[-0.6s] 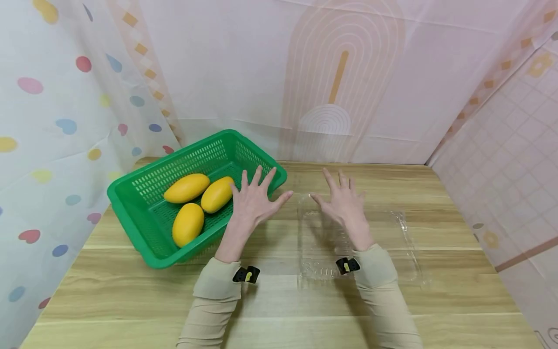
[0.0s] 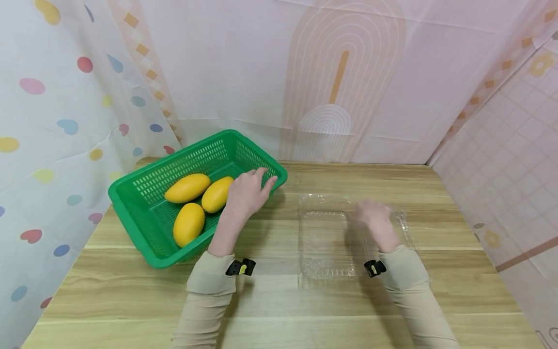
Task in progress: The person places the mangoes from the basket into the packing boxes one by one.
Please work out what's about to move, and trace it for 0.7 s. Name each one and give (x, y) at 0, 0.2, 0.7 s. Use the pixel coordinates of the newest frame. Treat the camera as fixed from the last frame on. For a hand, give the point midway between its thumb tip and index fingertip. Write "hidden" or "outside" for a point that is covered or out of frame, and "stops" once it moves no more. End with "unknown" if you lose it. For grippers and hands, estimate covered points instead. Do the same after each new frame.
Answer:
left hand: (259, 174) (254, 163) (226, 141)

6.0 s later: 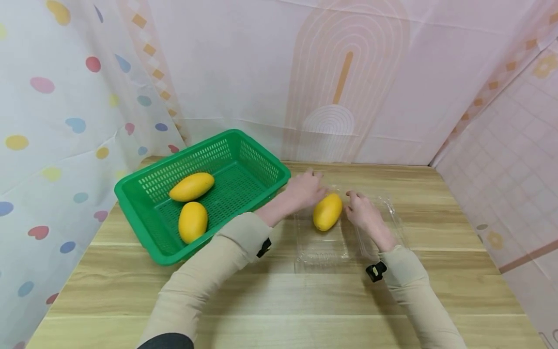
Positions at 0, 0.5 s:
left hand: (312, 181) (268, 160)

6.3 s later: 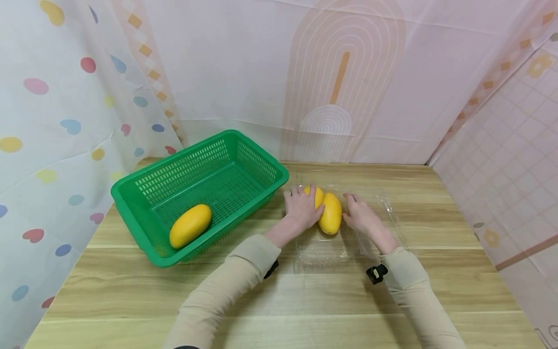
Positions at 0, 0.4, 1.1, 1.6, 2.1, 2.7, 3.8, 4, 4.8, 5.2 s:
yellow mango: (190, 226) (190, 226) (190, 226) (190, 226) (190, 226) (190, 226) (191, 226) (191, 226) (198, 219) (205, 212)
left hand: (306, 194) (304, 194) (301, 196) (294, 193) (283, 190) (249, 187) (200, 209) (198, 213) (204, 208) (212, 202)

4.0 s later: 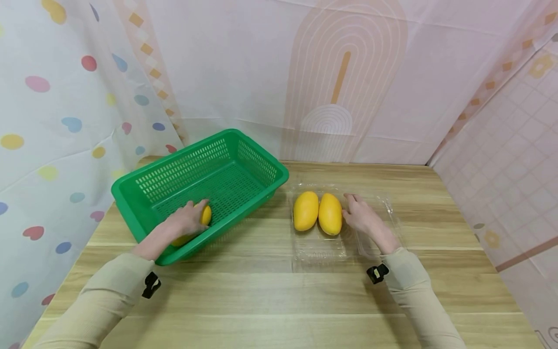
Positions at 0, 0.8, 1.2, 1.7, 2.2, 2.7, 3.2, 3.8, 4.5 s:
yellow mango: (191, 225) (197, 218) (205, 211) (227, 202) (266, 207) (305, 217) (320, 234) (323, 240) (325, 244)
left hand: (198, 212) (204, 207) (212, 200) (232, 192) (267, 198) (304, 213) (323, 233) (326, 240) (316, 232)

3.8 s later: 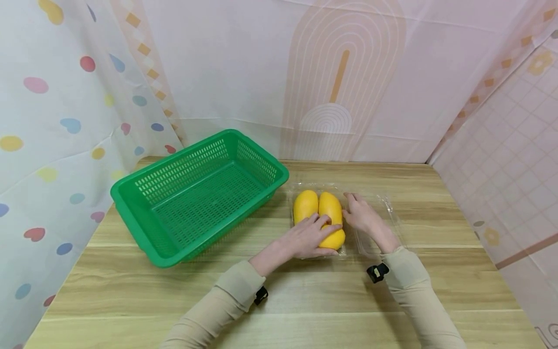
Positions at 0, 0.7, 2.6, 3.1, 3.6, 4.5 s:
left hand: (326, 239) (316, 231) (281, 208) (281, 208) (281, 208) (287, 208)

